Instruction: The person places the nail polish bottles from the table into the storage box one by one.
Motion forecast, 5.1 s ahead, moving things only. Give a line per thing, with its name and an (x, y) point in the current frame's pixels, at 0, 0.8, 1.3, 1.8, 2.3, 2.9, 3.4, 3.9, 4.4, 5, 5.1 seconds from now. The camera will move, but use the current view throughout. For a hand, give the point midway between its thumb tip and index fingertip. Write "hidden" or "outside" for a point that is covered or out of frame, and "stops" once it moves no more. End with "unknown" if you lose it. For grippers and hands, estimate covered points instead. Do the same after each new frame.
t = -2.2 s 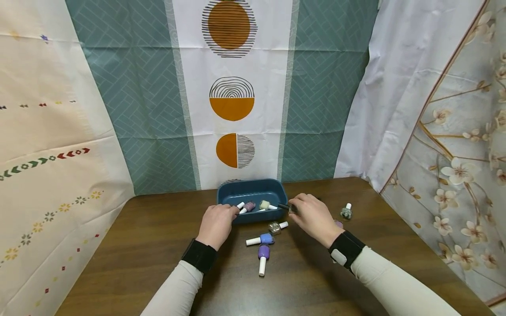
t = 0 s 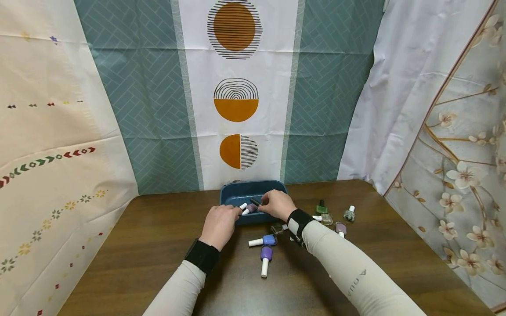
right hand: (258, 207) (257, 210) (257, 210) (257, 209) (257, 205) (267, 198) (283, 203) (303, 208) (316, 209) (323, 213) (324, 214)

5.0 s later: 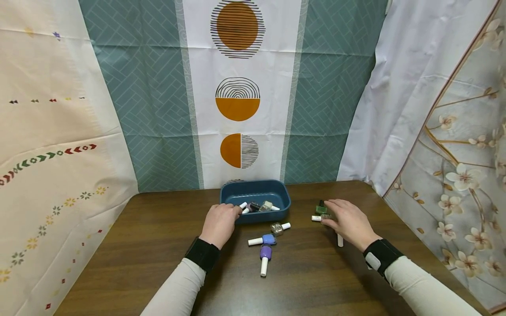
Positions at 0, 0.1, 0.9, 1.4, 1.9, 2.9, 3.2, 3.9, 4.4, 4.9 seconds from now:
clear glitter nail polish bottle with white cap: (323, 218) (323, 218) (323, 218) (322, 218) (322, 219) (321, 219) (320, 218) (315, 215) (308, 208) (297, 203)
right hand: (322, 213) (323, 214) (323, 220) (323, 222) (323, 221) (322, 222) (321, 222) (316, 219) (309, 212) (297, 206)

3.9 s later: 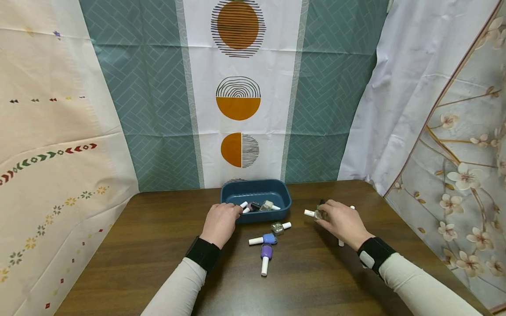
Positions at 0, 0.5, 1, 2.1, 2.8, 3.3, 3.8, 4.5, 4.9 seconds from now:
clear glitter nail polish bottle with white cap: (315, 214) (309, 208) (298, 203) (279, 197) (272, 200) stops
right hand: (317, 218) (310, 211) (297, 206) (278, 201) (272, 203) (271, 204) (271, 205) (273, 207) (271, 203)

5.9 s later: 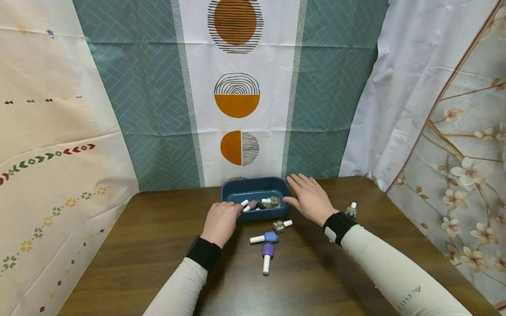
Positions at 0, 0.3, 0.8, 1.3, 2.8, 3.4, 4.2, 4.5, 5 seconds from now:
green nail polish bottle with black cap: (324, 204) (324, 204) (324, 204) (324, 204) (324, 204) (324, 205) (321, 204) (318, 203) (307, 200)
right hand: (283, 189) (292, 189) (309, 192) (319, 200) (318, 204) (319, 206) (316, 203) (313, 202) (302, 200)

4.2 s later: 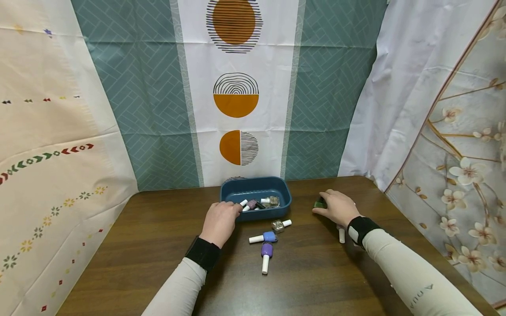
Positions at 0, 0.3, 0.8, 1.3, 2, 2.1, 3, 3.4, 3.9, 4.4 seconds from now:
green nail polish bottle with black cap: (320, 204) (317, 203) (306, 200) (298, 195) (284, 194) (282, 194) (275, 196) stops
right hand: (315, 203) (312, 202) (301, 200) (292, 193) (277, 193) (276, 193) (270, 196) stops

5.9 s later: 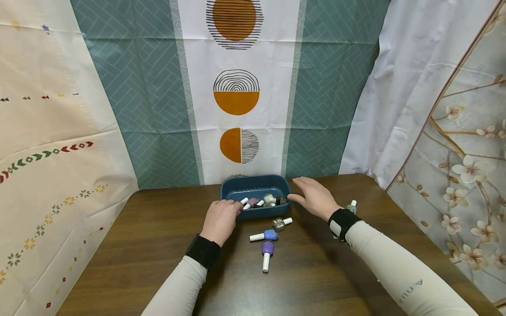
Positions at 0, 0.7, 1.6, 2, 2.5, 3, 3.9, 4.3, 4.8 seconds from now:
grey-green glitter nail polish bottle with white cap: (352, 208) (352, 208) (352, 208) (352, 208) (352, 208) (353, 207) (349, 206) (339, 203) (324, 201)
right hand: (289, 189) (312, 192) (335, 196) (341, 199) (344, 204) (345, 207) (341, 205) (331, 201) (317, 198)

